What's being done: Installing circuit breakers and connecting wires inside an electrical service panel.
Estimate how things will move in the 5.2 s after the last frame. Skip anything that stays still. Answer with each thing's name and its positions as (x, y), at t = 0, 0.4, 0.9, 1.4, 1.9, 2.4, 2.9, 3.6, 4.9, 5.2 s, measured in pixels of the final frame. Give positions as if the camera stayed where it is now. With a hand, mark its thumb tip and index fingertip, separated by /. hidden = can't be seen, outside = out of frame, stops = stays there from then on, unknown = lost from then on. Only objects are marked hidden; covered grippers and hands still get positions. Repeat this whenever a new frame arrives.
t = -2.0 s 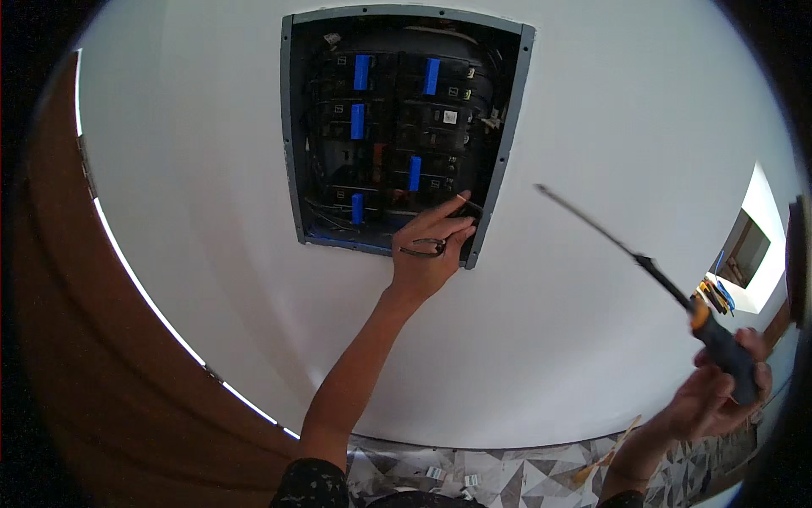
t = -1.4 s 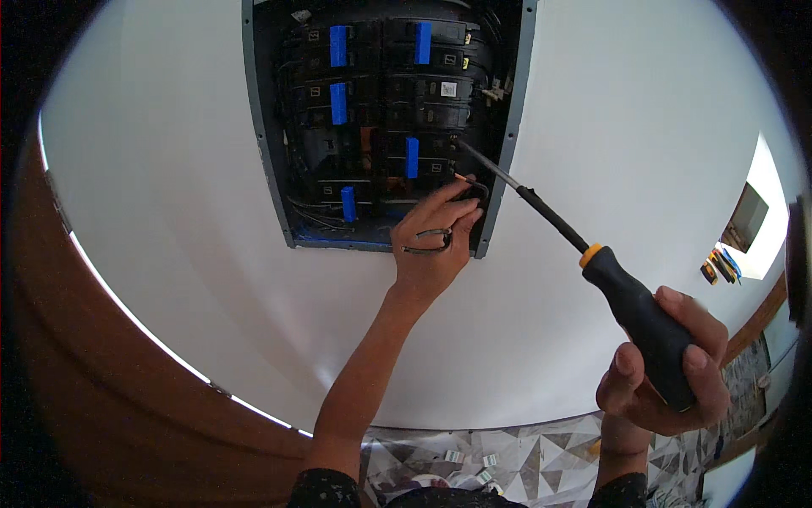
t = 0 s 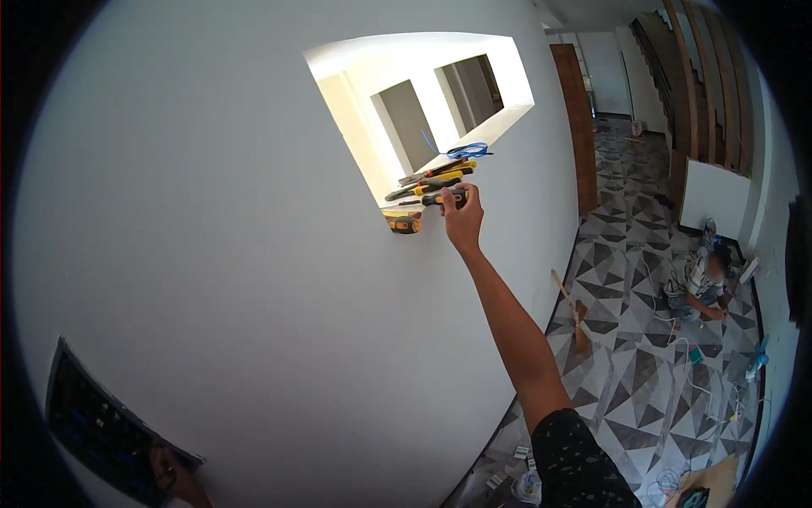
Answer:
black and orange flathead screwdriver: (398, 224) (398, 224) (405, 222) (425, 211) (470, 260) (187, 464) (153, 474) (132, 500) (158, 494) (179, 496)
black electrical wires: (169, 475) (166, 478) (173, 473) (179, 470) (192, 458) stops
left hand: (162, 449)/(163, 449) (159, 449)/(156, 444) (169, 451)/(165, 448) (173, 449)/(170, 445) (188, 434)/(181, 436) stops
right hand: (443, 189)/(451, 190) (422, 194)/(445, 181) (403, 226)/(417, 213) (456, 206)/(460, 199) (544, 299)/(544, 258) outside/(208, 495) outside/(171, 500) unknown

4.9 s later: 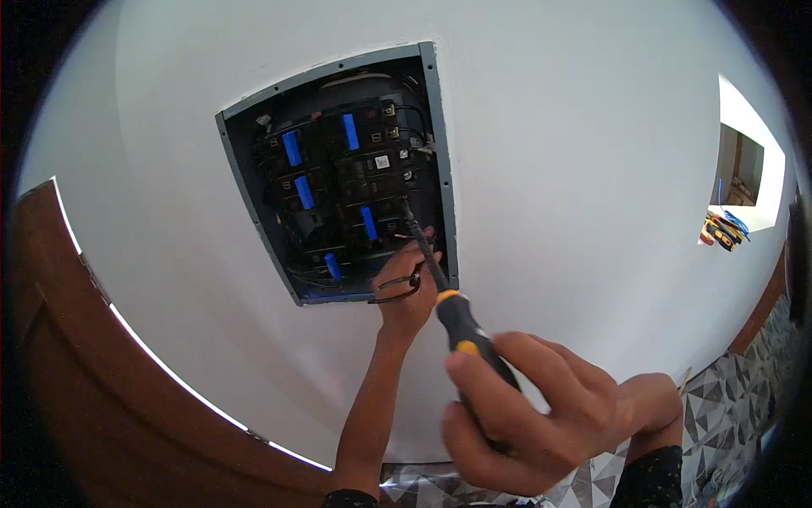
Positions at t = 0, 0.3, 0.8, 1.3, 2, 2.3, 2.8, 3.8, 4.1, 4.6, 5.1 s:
black and orange flathead screwdriver: (449, 300) (474, 319) (456, 315) (453, 318) (448, 313) (436, 311) (450, 302) (753, 246) (715, 234) (711, 235) hidden
black electrical wires: (414, 282) (415, 281) (414, 282) (413, 283) (410, 284) (409, 283) (409, 282) (361, 278) (356, 280) (396, 278) (407, 274)
left hand: (434, 256)/(430, 248) (433, 256)/(429, 250) (432, 257)/(429, 254) (436, 256)/(429, 252) (433, 256)/(427, 251) (431, 256)/(425, 249) (433, 258)/(428, 250) (381, 251)/(375, 250) (375, 252)/(369, 250) (415, 251)/(410, 248) (430, 244)/(424, 237)
right hand: (469, 397)/(455, 413) (504, 396)/(481, 419) (477, 394)/(464, 412) (466, 403)/(458, 419) (458, 412)/(461, 417) (430, 443)/(440, 425) (432, 400)/(420, 396) (762, 264)/(767, 261) (720, 240)/(729, 235) (721, 239)/(730, 229) (513, 239)/(508, 232)

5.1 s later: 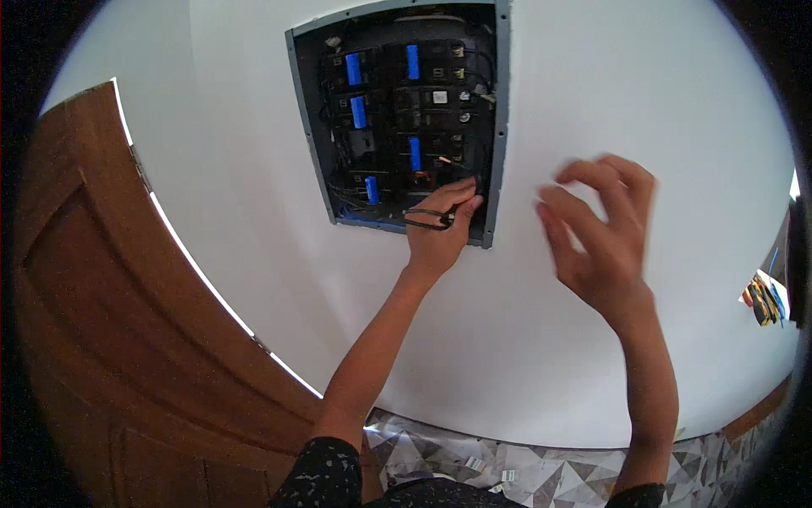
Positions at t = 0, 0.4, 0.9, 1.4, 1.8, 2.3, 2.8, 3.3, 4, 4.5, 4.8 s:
black electrical wires: (447, 220) (456, 217) (466, 216) (466, 217) (462, 210) (462, 207) (462, 194) (453, 206) stops
left hand: (477, 197)/(473, 189) (481, 196)/(485, 184) (489, 194)/(490, 183) (491, 192)/(489, 183) (491, 189)/(487, 179) (494, 190)/(489, 178) (492, 184)/(488, 175) (486, 192)/(484, 182) stops
right hand: (557, 212)/(553, 201) (490, 163)/(486, 155) (491, 149)/(490, 144) (505, 160)/(511, 162) (490, 147)/(496, 153) (500, 151)/(498, 152) (498, 155)/(500, 152) (476, 134)/(489, 140) (472, 144)/(485, 144) (480, 157)/(488, 155) (480, 159)/(484, 156)

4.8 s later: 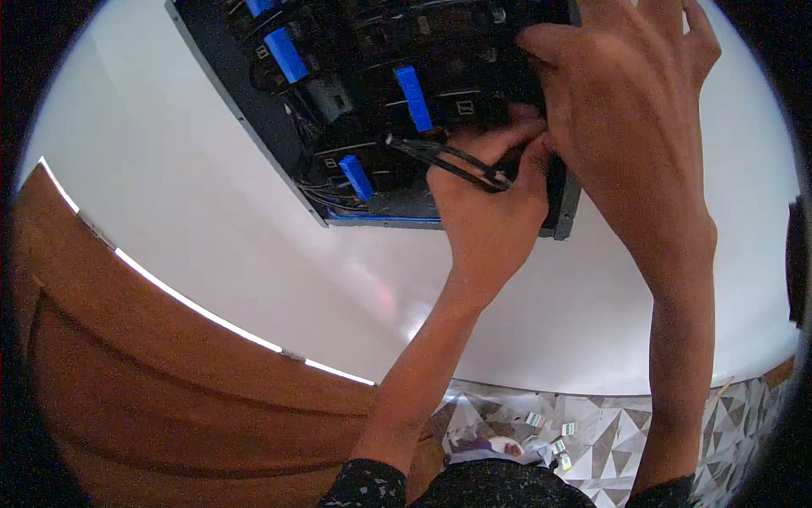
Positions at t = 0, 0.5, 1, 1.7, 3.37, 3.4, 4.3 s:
black electrical wires: (500, 182) (503, 186) (486, 197) (500, 160) (474, 181) (473, 180) (471, 169)
left hand: (539, 144)/(534, 131) (550, 150)/(539, 133) (515, 217)/(455, 162) (553, 127)/(532, 109) (557, 99)/(534, 64) (557, 99)/(533, 64) (547, 87)/(528, 62)
right hand: (539, 91)/(546, 86) (561, 64)/(551, 55) (604, 121)/(597, 85) (564, 57)/(556, 50) (504, 42)/(495, 32) (505, 41)/(496, 31) (546, 66)/(547, 57)

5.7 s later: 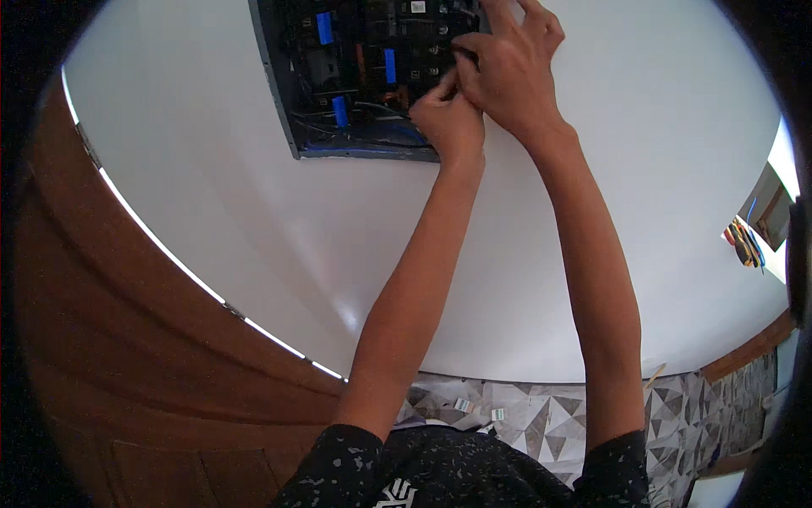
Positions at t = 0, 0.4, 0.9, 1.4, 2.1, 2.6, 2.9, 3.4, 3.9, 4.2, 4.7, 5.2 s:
left hand: (468, 67)/(464, 58) (470, 74)/(465, 61) (471, 73)/(463, 63) (461, 83)/(471, 90) (469, 82)/(462, 74) (465, 79)/(463, 74) (429, 99)/(427, 90) (416, 86)/(408, 82) (413, 87)/(405, 79) (431, 99)/(434, 96) (466, 75)/(461, 70) (470, 86)/(461, 69)
right hand: (466, 60)/(465, 51) (464, 58)/(471, 52) (471, 66)/(466, 59) (465, 67)/(462, 61) (466, 67)/(462, 62) (459, 68)/(461, 67) (430, 65)/(429, 10) (414, 60)/(412, 42) (408, 58)/(412, 46) (429, 77)/(431, 52) (468, 65)/(474, 66) (470, 66)/(468, 63)

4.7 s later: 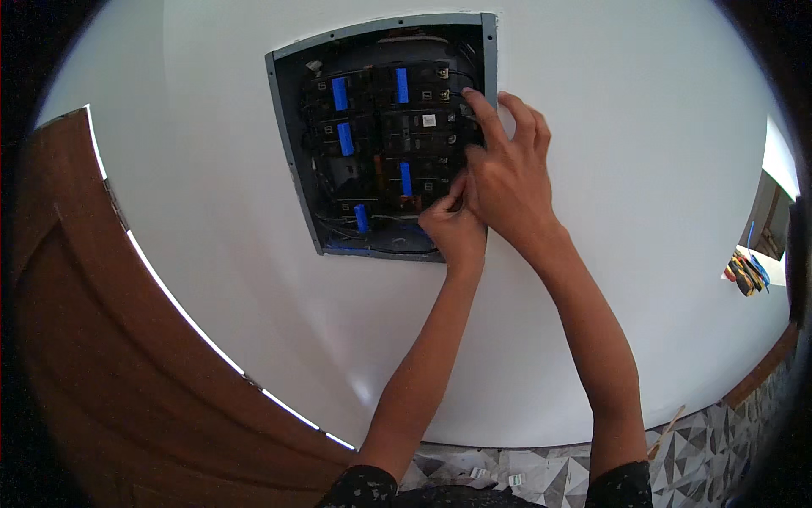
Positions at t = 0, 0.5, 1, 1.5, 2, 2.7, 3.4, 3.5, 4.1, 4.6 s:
black electrical wires: (415, 220) (417, 218) (416, 220) (420, 218) (413, 217) (417, 212) (423, 228) (423, 228) (426, 222) (431, 216)
left hand: (472, 174)/(467, 168) (476, 184)/(468, 168) (475, 181)/(466, 167) (477, 176)/(471, 163) (465, 196)/(460, 178) (477, 179)/(467, 168) (475, 164)/(479, 163) (471, 164)/(475, 162) (479, 174)/(476, 165) (486, 172)/(484, 165)
right hand: (473, 167)/(479, 168) (475, 168)/(474, 165) (472, 166)/(466, 165) (470, 168)/(461, 165) (467, 167)/(462, 163) (468, 160)/(464, 154) (476, 169)/(473, 158) (474, 166)/(472, 155) (479, 165)/(481, 152) (480, 161)/(482, 147)

